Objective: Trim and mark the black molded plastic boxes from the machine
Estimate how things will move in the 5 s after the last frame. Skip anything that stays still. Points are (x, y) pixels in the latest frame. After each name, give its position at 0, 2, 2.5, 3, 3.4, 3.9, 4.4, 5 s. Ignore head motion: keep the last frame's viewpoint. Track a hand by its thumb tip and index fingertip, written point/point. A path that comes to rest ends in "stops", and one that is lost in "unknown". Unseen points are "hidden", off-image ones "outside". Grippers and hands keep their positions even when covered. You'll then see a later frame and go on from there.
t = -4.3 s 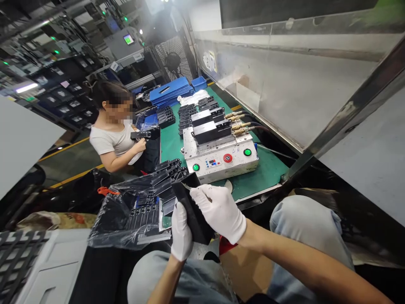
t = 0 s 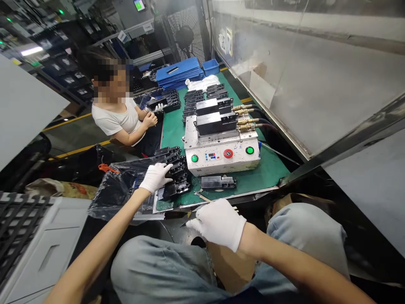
black molded plastic box: (172, 171) hidden (194, 209) (193, 194) (193, 194) (190, 194) (195, 201) (200, 208)
slim metal trimming knife: (190, 224) (189, 197) (212, 166) (198, 182) (199, 182) (200, 182) (207, 176) (204, 178)
right hand: (188, 223)/(203, 223) (189, 196)/(194, 195) (211, 163)/(216, 170) (193, 179)/(192, 191) (195, 179)/(195, 193) (199, 176)/(197, 192) (206, 172)/(211, 187) (203, 176)/(218, 189)

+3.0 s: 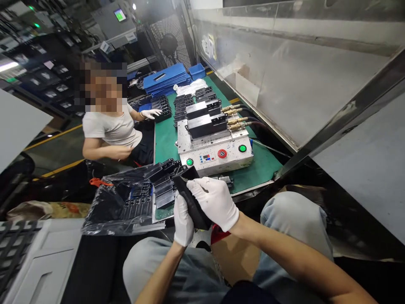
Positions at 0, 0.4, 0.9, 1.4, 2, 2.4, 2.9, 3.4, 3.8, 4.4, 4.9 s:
black molded plastic box: (192, 198) (192, 198) (188, 197) (194, 204) (199, 211) (194, 203) (187, 196) (185, 198) stops
slim metal trimming knife: (195, 185) (196, 185) (197, 184) (204, 178) (201, 180) (192, 191) (187, 207) (186, 215) (189, 189) (193, 192) (195, 188)
left hand: (179, 195)/(184, 184) (180, 197)/(184, 185) (182, 203)/(177, 189) (177, 191)/(193, 189) (186, 193)/(195, 189) (179, 189)/(191, 186) (172, 187)/(184, 183) unknown
right hand: (190, 182)/(190, 194) (191, 182)/(193, 196) (195, 179)/(195, 195) (201, 174)/(208, 188) (199, 179)/(215, 189) (192, 191)/(208, 197) (187, 206)/(200, 209) (183, 218)/(198, 221) (195, 189)/(193, 187) (194, 191)/(192, 197) (195, 185)/(196, 199)

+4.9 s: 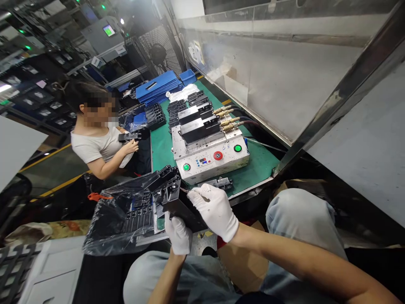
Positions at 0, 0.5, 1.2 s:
black molded plastic box: (182, 207) (180, 209) (171, 206)
slim metal trimming knife: (192, 193) (205, 174) hidden
left hand: (174, 216)/(169, 200) (165, 204)/(183, 198) (164, 202)/(180, 195)
right hand: (191, 191)/(194, 205) (205, 172)/(202, 181) (235, 175)/(237, 174)

